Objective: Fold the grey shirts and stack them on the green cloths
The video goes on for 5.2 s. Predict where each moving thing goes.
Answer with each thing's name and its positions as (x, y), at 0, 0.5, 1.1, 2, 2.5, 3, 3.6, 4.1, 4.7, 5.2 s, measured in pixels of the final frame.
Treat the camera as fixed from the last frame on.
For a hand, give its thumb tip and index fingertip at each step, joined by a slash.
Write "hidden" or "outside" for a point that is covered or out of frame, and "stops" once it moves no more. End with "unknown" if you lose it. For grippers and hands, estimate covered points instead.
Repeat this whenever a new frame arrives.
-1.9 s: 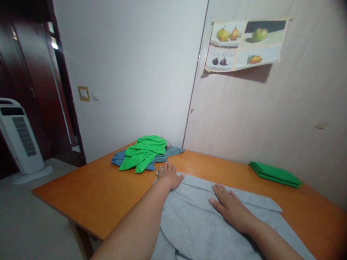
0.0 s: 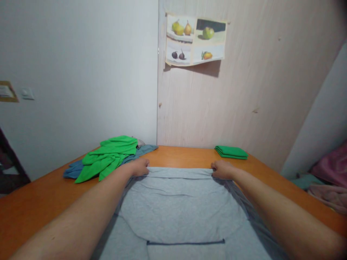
grey shirt: (183, 213) (183, 205) (188, 213) (190, 218) (188, 217) (188, 217) (187, 216) (190, 207) (180, 208) (178, 208)
left hand: (145, 173)/(147, 170) (144, 167)/(146, 167) (127, 197)/(133, 192) (112, 244)/(124, 235) (116, 251)/(123, 237) (130, 245)/(120, 245) (172, 224)/(168, 199) (179, 205)/(175, 189) (201, 216)/(194, 192) (201, 217)/(194, 192)
right hand: (216, 174)/(214, 173) (221, 170)/(218, 169) (250, 206)/(244, 198) (273, 251)/(263, 235) (285, 250)/(269, 233) (299, 245)/(284, 229) (218, 211)/(220, 196) (214, 203)/(218, 190) (219, 201)/(222, 189) (231, 202)/(235, 190)

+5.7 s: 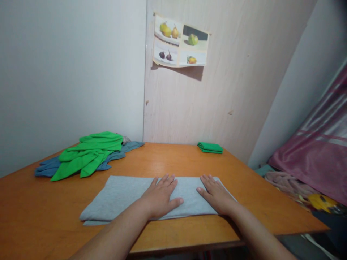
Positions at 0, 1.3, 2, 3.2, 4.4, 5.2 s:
grey shirt: (163, 197) (177, 198) (169, 197) (174, 200) (174, 200) (169, 199)
right hand: (198, 189)/(201, 178) (177, 193)/(180, 181) (180, 198)/(180, 185) (178, 195)/(181, 181) (175, 194)/(180, 180) (169, 193)/(173, 179)

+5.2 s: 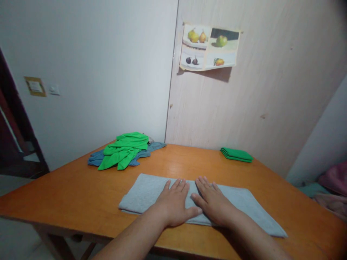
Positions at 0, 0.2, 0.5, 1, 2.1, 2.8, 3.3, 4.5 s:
right hand: (193, 196)/(196, 182) (190, 196)/(193, 183) (190, 196)/(193, 183) (212, 194)/(217, 184) (226, 195)/(231, 187) (227, 197)/(231, 187) (227, 196)/(230, 187) (226, 194)/(230, 186)

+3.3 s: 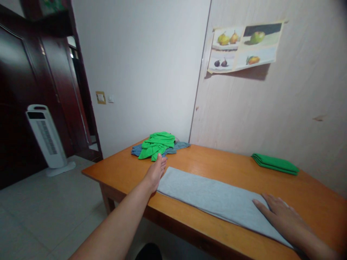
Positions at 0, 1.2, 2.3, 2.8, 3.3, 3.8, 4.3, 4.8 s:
grey shirt: (218, 199) (219, 198) (224, 200) (227, 203) (227, 202) (232, 203) (246, 210) (251, 209)
left hand: (159, 156)/(167, 159) (172, 182)/(169, 178) (171, 173)/(170, 172) (170, 174)/(170, 164) (173, 171)/(174, 159) (182, 168)/(184, 157) (201, 173)/(205, 164) (196, 166)/(198, 166)
right hand: (256, 204)/(262, 195) (255, 200)/(261, 195) (233, 175)/(233, 171) (199, 159)/(188, 157) unknown

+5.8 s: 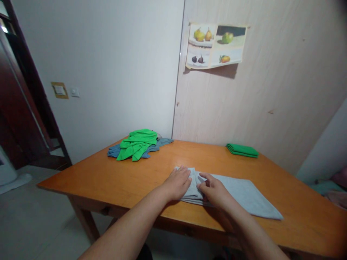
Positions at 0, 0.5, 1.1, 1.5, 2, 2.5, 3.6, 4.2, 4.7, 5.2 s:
left hand: (192, 180)/(191, 173) (194, 184)/(193, 173) (194, 184)/(193, 172) (195, 184)/(192, 172) (197, 188)/(194, 175) (199, 192)/(195, 177) (198, 210)/(192, 172) (174, 165)/(176, 166) (178, 170)/(176, 172) unknown
right hand: (197, 186)/(198, 175) (199, 185)/(199, 178) (199, 188)/(203, 193) (199, 188)/(202, 192) (200, 188)/(201, 192) (203, 190)/(201, 193) (187, 185)/(189, 172) (188, 188)/(190, 176) stops

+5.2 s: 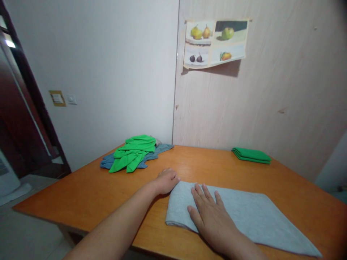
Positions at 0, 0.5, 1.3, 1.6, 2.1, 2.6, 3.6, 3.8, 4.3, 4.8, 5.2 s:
grey shirt: (230, 214) (234, 215) (232, 213) (232, 212) (231, 212) (228, 208) (221, 206) (222, 207) (223, 206) (222, 206) (220, 207)
right hand: (190, 208)/(192, 191) (190, 208)/(192, 189) (210, 191)/(206, 191) (212, 188)/(208, 188) (213, 186)/(210, 188) (210, 185)/(208, 188) (197, 217)/(197, 216) (198, 218)/(198, 219) (209, 203)/(207, 210) (205, 201)/(207, 188) (220, 199)/(227, 187)

